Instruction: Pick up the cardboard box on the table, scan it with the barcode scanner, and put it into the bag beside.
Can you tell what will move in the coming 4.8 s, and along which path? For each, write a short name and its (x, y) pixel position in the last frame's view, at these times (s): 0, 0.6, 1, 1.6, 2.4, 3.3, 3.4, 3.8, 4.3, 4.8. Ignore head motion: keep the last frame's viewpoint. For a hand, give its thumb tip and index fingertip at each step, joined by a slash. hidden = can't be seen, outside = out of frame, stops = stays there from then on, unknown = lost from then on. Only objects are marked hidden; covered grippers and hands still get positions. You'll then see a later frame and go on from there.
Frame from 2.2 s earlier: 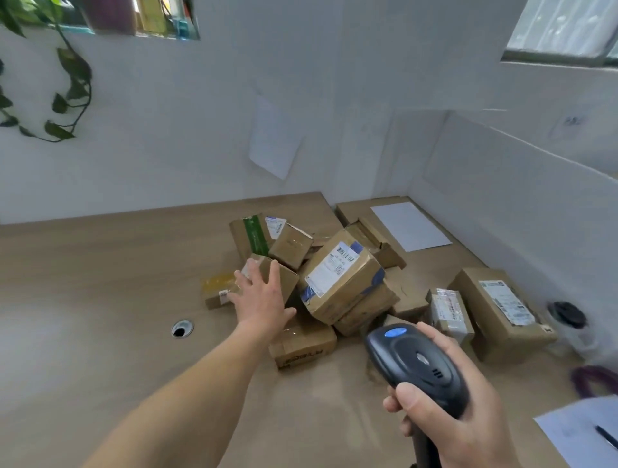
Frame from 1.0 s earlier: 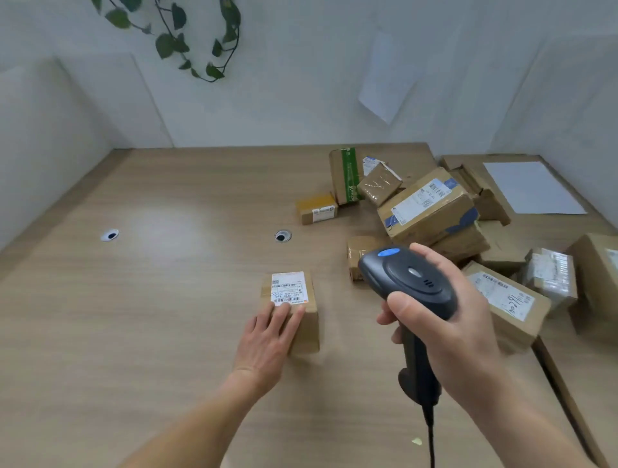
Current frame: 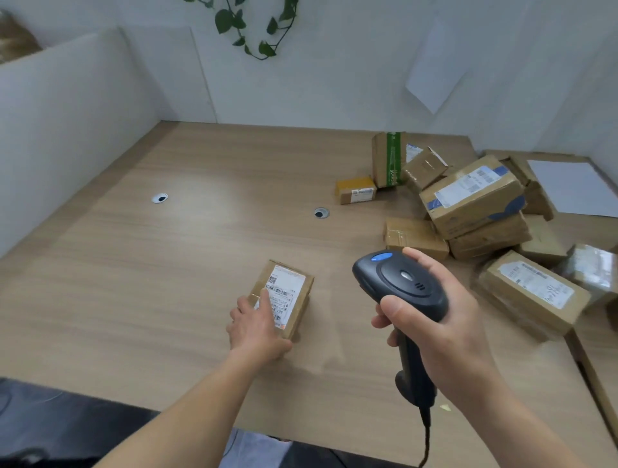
black barcode scanner: (404, 297) (277, 301) (248, 304) (106, 325) outside outside outside outside outside outside
cardboard box with white label: (283, 298) (269, 331) (236, 261) (106, 241) outside outside outside outside outside outside
left hand: (288, 341)/(262, 290) (256, 354)/(252, 327) (228, 293)/(203, 258) (106, 294)/(31, 226) outside outside outside outside outside outside
right hand: (384, 311)/(398, 248) (246, 312)/(284, 252) (212, 316)/(262, 254) (67, 354)/(93, 273) outside outside outside unknown

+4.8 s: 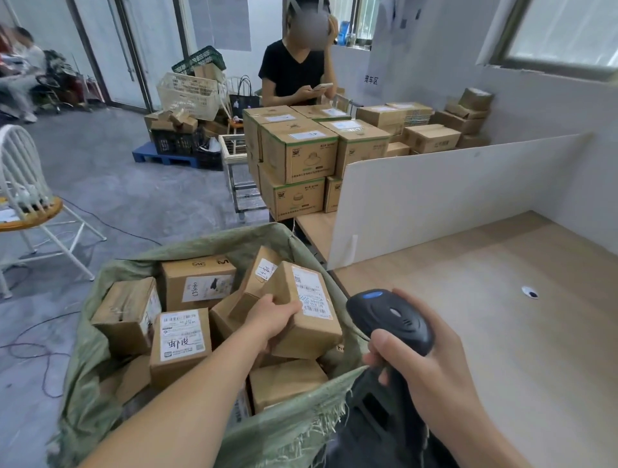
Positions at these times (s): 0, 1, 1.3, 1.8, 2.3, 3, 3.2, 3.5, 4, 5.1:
black barcode scanner: (392, 328) (468, 367) outside hidden hidden hidden hidden hidden hidden hidden
cardboard box with white label: (303, 309) (319, 309) (311, 299) stops
left hand: (300, 300)/(283, 298) (308, 285)/(297, 295) (431, 319)/(406, 299) outside unknown
right hand: (372, 342)/(384, 290) (444, 382)/(458, 321) outside unknown

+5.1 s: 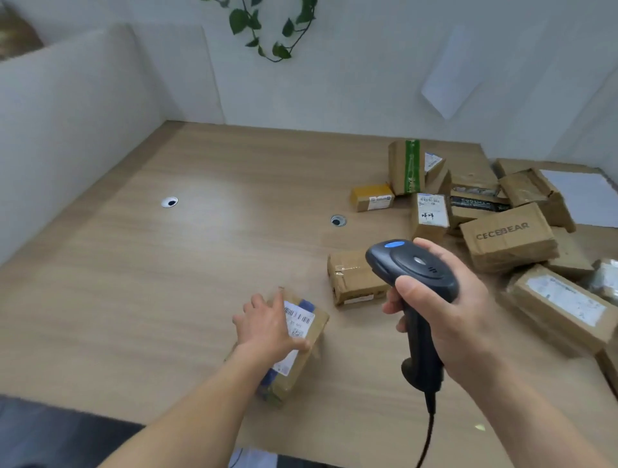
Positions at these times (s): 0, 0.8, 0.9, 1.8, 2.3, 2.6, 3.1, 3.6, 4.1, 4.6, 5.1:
black barcode scanner: (415, 283) (422, 321) (425, 326) (433, 357) (454, 352) (460, 347) (474, 338) (465, 342) (340, 389) outside hidden
cardboard box with blue tape: (288, 345) (294, 376) (295, 380) (293, 379) (316, 375) (324, 326) (325, 289) (317, 294) (211, 336) outside hidden
left hand: (313, 343)/(280, 297) (302, 408)/(282, 408) (301, 412)/(279, 416) (302, 407)/(251, 376) (319, 398)/(277, 344) (331, 370)/(271, 295) (326, 333)/(264, 261) (317, 340)/(246, 265) (227, 376)/(132, 301) outside unknown
right hand: (398, 287)/(410, 240) (405, 331)/(407, 275) (409, 336)/(409, 280) (415, 371)/(408, 311) (440, 368)/(429, 299) (444, 365)/(434, 296) (456, 365)/(443, 282) (451, 375)/(429, 281) (316, 442)/(301, 320) outside unknown

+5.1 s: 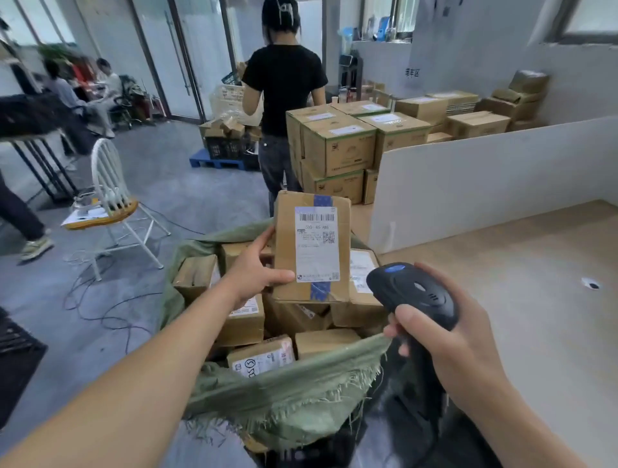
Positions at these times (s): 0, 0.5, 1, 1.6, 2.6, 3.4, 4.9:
black barcode scanner: (414, 304) (341, 277) (328, 271) (373, 278) (413, 290) (537, 366) hidden
cardboard box with blue tape: (312, 247) (234, 264) (224, 262) (260, 242) (275, 227) (276, 234) (276, 234)
left hand: (295, 279)/(274, 227) (214, 270)/(209, 258) (215, 261)/(202, 258) (270, 240)/(257, 249) (283, 221)/(274, 242) (395, 281)/(379, 253) outside
right hand: (388, 315)/(402, 268) (326, 290)/(331, 250) (299, 288)/(326, 249) (356, 295)/(367, 256) (394, 310)/(405, 270) (488, 381)/(528, 324) unknown

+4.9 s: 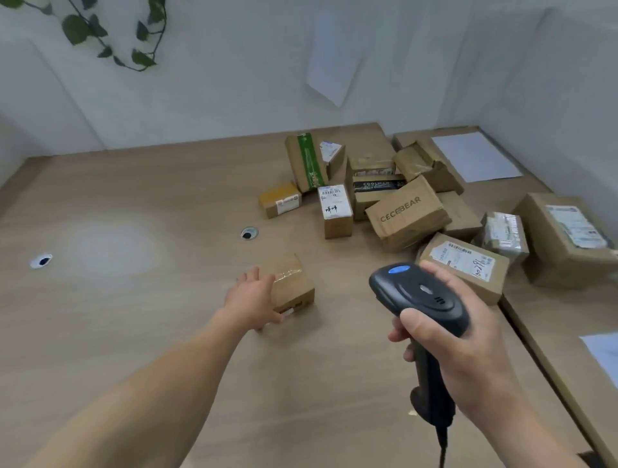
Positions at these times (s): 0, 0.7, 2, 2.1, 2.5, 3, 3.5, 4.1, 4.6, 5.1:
black barcode scanner: (422, 309) (369, 319) outside outside outside outside hidden hidden hidden hidden
small cardboard box with black print: (288, 288) (281, 349) (112, 334) (70, 370) outside outside outside hidden hidden hidden
left hand: (283, 319)/(271, 282) (261, 363)/(255, 341) (54, 408)/(68, 316) outside/(47, 334) outside outside outside unknown
right hand: (400, 323)/(414, 265) (346, 337)/(362, 273) outside/(100, 451) outside/(42, 467) outside outside unknown

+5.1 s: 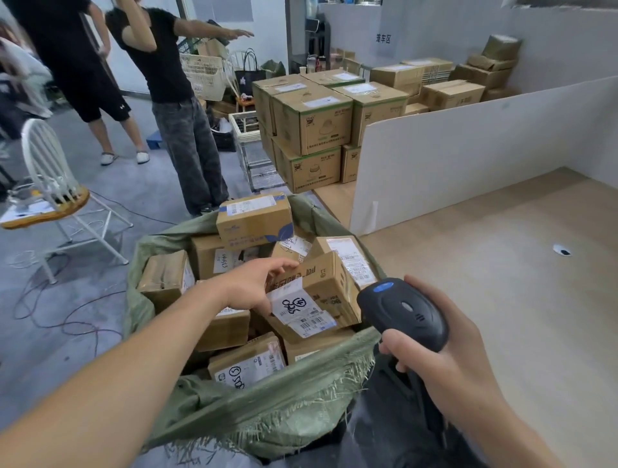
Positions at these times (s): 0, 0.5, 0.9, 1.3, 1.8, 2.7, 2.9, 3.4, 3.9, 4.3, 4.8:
black barcode scanner: (404, 319) (416, 321) (435, 335) (449, 338) (575, 406) hidden hidden hidden hidden hidden hidden
small cardboard box with black print: (314, 297) (337, 312) (342, 313) (349, 310) (389, 304) hidden hidden hidden hidden hidden hidden
left hand: (270, 314)/(298, 265) (308, 323)/(327, 279) (329, 326)/(336, 275) (342, 307)/(325, 276) (421, 304)/(397, 257) unknown
right hand: (380, 347)/(396, 284) (383, 339)/(409, 292) (411, 367)/(430, 294) (423, 365)/(445, 295) (541, 434)/(562, 345) unknown

